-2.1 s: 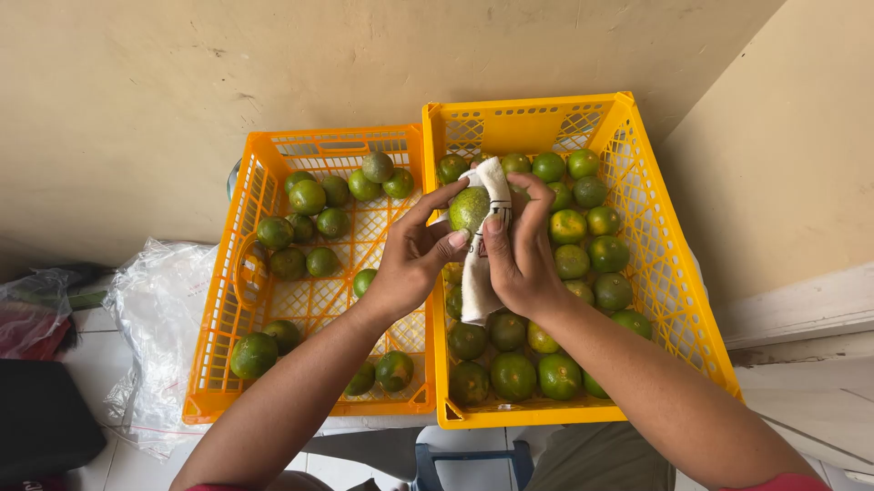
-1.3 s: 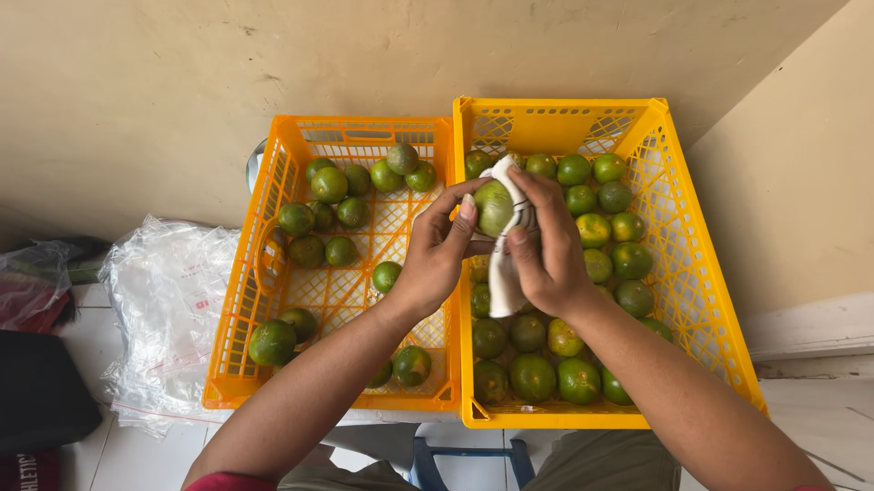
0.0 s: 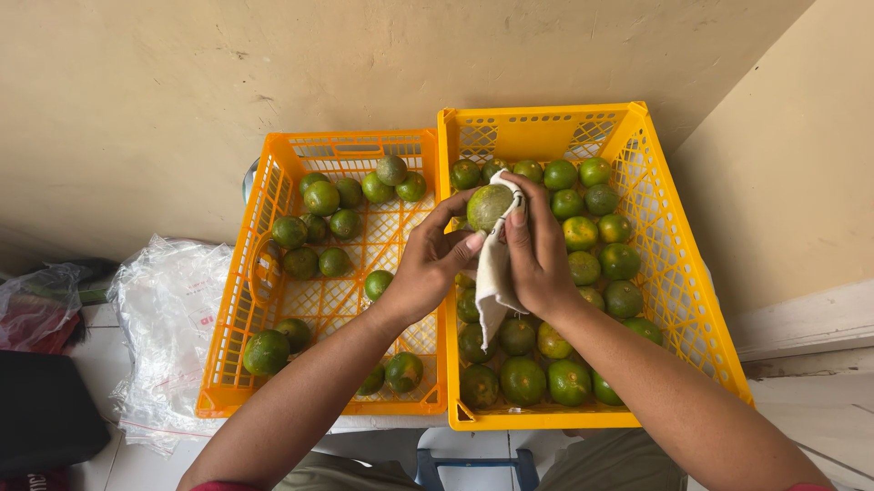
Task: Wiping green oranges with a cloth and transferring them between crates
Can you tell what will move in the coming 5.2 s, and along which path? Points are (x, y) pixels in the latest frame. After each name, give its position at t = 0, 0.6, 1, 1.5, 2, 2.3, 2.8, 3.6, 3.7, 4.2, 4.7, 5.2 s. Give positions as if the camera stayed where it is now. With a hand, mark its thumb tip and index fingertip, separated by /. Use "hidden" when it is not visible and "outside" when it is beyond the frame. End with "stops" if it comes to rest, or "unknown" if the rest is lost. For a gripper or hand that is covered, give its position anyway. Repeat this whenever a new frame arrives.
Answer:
white printed cloth: (494, 259) (488, 259) (499, 245) (497, 252) (498, 250) (488, 245) (488, 249) (493, 256) (486, 243) (487, 254) (492, 264) (490, 260)
dull green orange: (489, 210) (473, 216) (470, 210) (473, 218) (472, 215) (469, 213) (465, 216) (473, 213) (466, 212) (471, 213) stops
left hand: (486, 237)/(483, 194) (454, 210)/(468, 190) (438, 201)/(461, 188) (450, 213)/(466, 194) (448, 211)/(464, 194) (452, 214)/(462, 187) (454, 221)/(465, 192) (474, 235)/(468, 180) (457, 220)/(462, 184) (465, 225)/(465, 178) (477, 242)/(473, 186) (473, 238)/(468, 185)
right hand: (518, 214)/(503, 175) (490, 231)/(486, 179) (517, 216)/(498, 179) (508, 212)/(489, 183) (512, 215)/(491, 180) (481, 239)/(481, 185) (476, 242)/(479, 191) (502, 229)/(487, 181) (483, 241)/(479, 191) (492, 237)/(487, 186) (487, 245)/(493, 191) (495, 232)/(488, 200)

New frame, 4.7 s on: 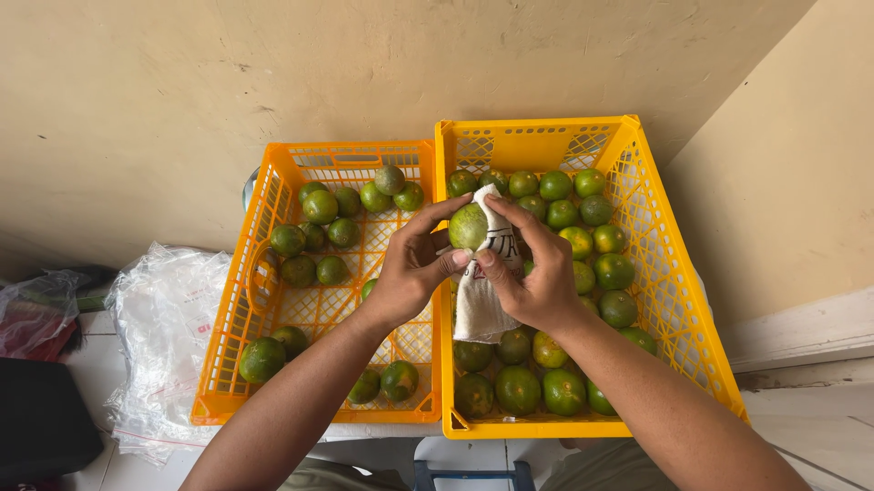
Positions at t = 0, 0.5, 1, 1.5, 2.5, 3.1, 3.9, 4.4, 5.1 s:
white printed cloth: (486, 273) (485, 270) (478, 263) (474, 267) (471, 255) (492, 279) (495, 252) (481, 251) (500, 251)
left hand: (472, 251)/(469, 197) (468, 248)/(463, 196) (462, 240)/(463, 204) (443, 224)/(454, 207) (451, 232)/(447, 217) (480, 261)/(473, 216) (448, 228)/(455, 208) (447, 227)/(448, 206) (459, 240)/(446, 207)
right hand: (481, 255)/(488, 202) (489, 242)/(483, 210) (490, 246)/(473, 198) (474, 250)/(464, 204) (471, 250)/(455, 208) (521, 230)/(484, 191) (509, 226)/(499, 189) (469, 245)/(475, 195) (499, 224)/(495, 200)

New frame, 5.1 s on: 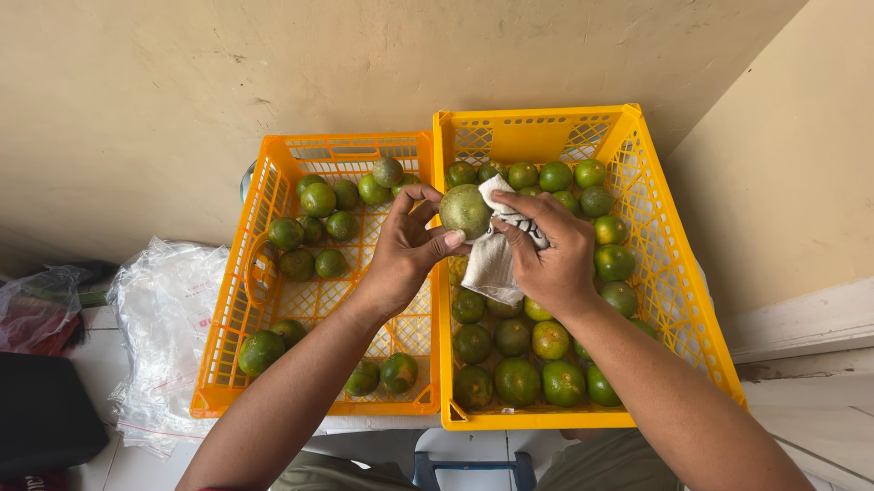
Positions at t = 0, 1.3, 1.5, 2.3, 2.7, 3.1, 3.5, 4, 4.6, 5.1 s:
white printed cloth: (497, 243) (484, 251) (483, 251) (478, 249) (485, 253) (496, 244) (495, 248) (485, 243) (497, 223) (518, 188)
dull green orange: (464, 211) (453, 217) (454, 216) (456, 219) (456, 221) (464, 208) (467, 213) (464, 215) (460, 211) (368, 160)
left hand: (457, 232)/(443, 199) (457, 228)/(456, 188) (458, 232)/(455, 203) (451, 233)/(451, 212) (460, 239)/(443, 205) (449, 221)/(444, 191) (462, 235)/(460, 200) (454, 225)/(454, 193) (459, 230)/(448, 187) (377, 173)/(343, 144)
right hand: (496, 215)/(492, 191) (464, 268)/(469, 193) (475, 243)/(475, 207) (457, 257)/(461, 194) (470, 245)/(477, 194) (490, 221)/(485, 188) (486, 223)/(481, 198) (467, 245)/(462, 207) (512, 221)/(497, 205) (540, 181)/(574, 169)

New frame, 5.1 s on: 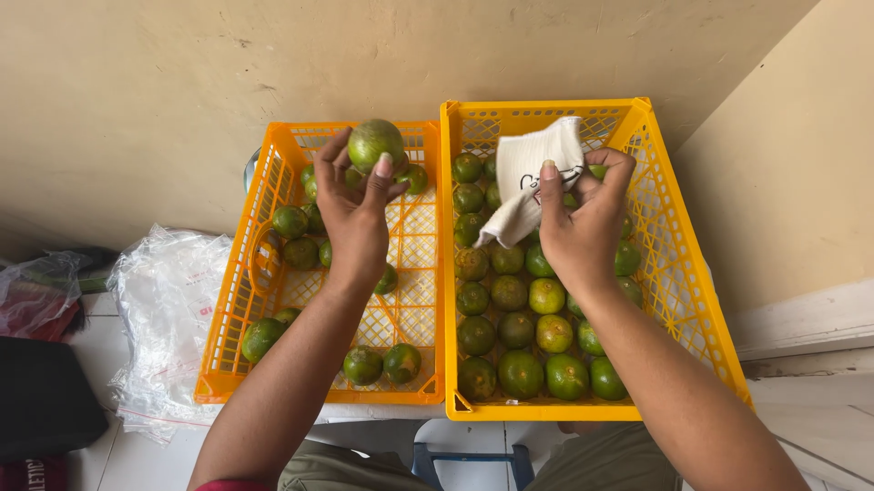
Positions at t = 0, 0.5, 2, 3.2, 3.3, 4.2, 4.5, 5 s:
white printed cloth: (527, 177) (441, 242) (461, 214) (456, 219) (455, 218) (389, 245) stops
dull green orange: (376, 146) (361, 143) (515, 312) (500, 340) (500, 339) stops
left hand: (385, 160)/(350, 129) (366, 154)/(330, 130) (481, 315)/(477, 300) (470, 323)/(477, 322) (470, 325)/(477, 321) (332, 214)/(333, 195) (309, 227)/(306, 187) (307, 225)/(309, 218)
right hand: (550, 171)/(584, 159) (440, 274)/(432, 231) (515, 324)/(510, 290) (505, 343)/(493, 317) (506, 344)/(493, 317) (372, 232)/(368, 212) (324, 211)/(304, 171) (344, 222)/(330, 193)

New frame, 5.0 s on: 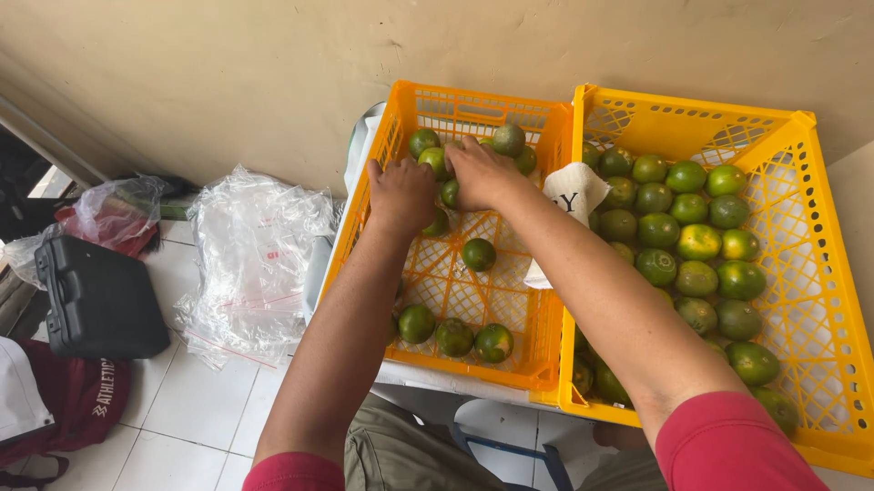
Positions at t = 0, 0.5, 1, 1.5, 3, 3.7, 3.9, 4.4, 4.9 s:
white printed cloth: (567, 211) (567, 211) (567, 211) (567, 211) (742, 223) (771, 207) (784, 205) (770, 213) (776, 224)
bright green orange: (433, 162) (441, 184) (446, 199) (469, 183) (644, 194) (641, 203) (637, 203) (634, 203) (625, 214)
dark green orange: (452, 194) (457, 208) (492, 227) stops
left hand: (421, 195)/(423, 189) (420, 198)/(417, 193) (436, 219)/(433, 197) (490, 211)/(478, 169) (672, 222)/(665, 160) (665, 216)/(666, 169) (660, 222)/(661, 172) (651, 216)/(643, 172) (628, 196)/(637, 173)
right hand: (460, 198)/(449, 167) (463, 220)/(453, 178) (448, 217)/(450, 190) (492, 177)/(493, 151) (745, 198)/(717, 181) (693, 231)/(722, 176) (685, 240)/(708, 184) (690, 239)/(708, 183) (681, 243)/(693, 194)

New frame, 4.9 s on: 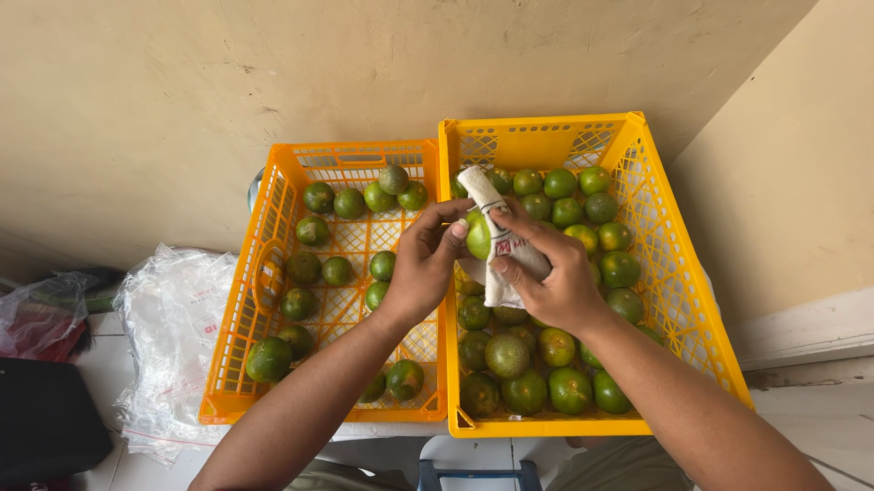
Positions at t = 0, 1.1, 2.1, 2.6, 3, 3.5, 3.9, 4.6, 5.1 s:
white printed cloth: (503, 239) (514, 253) (504, 237) (505, 248) (497, 244) (493, 246) (496, 273) (496, 243) (506, 246)
left hand: (461, 222)/(469, 199) (482, 246)/(489, 207) (478, 241)/(481, 197) (459, 227)/(477, 208) (453, 222)/(468, 204) (455, 225)/(470, 210) (475, 239)/(478, 201) (453, 223)/(478, 218) (461, 230)/(467, 212)

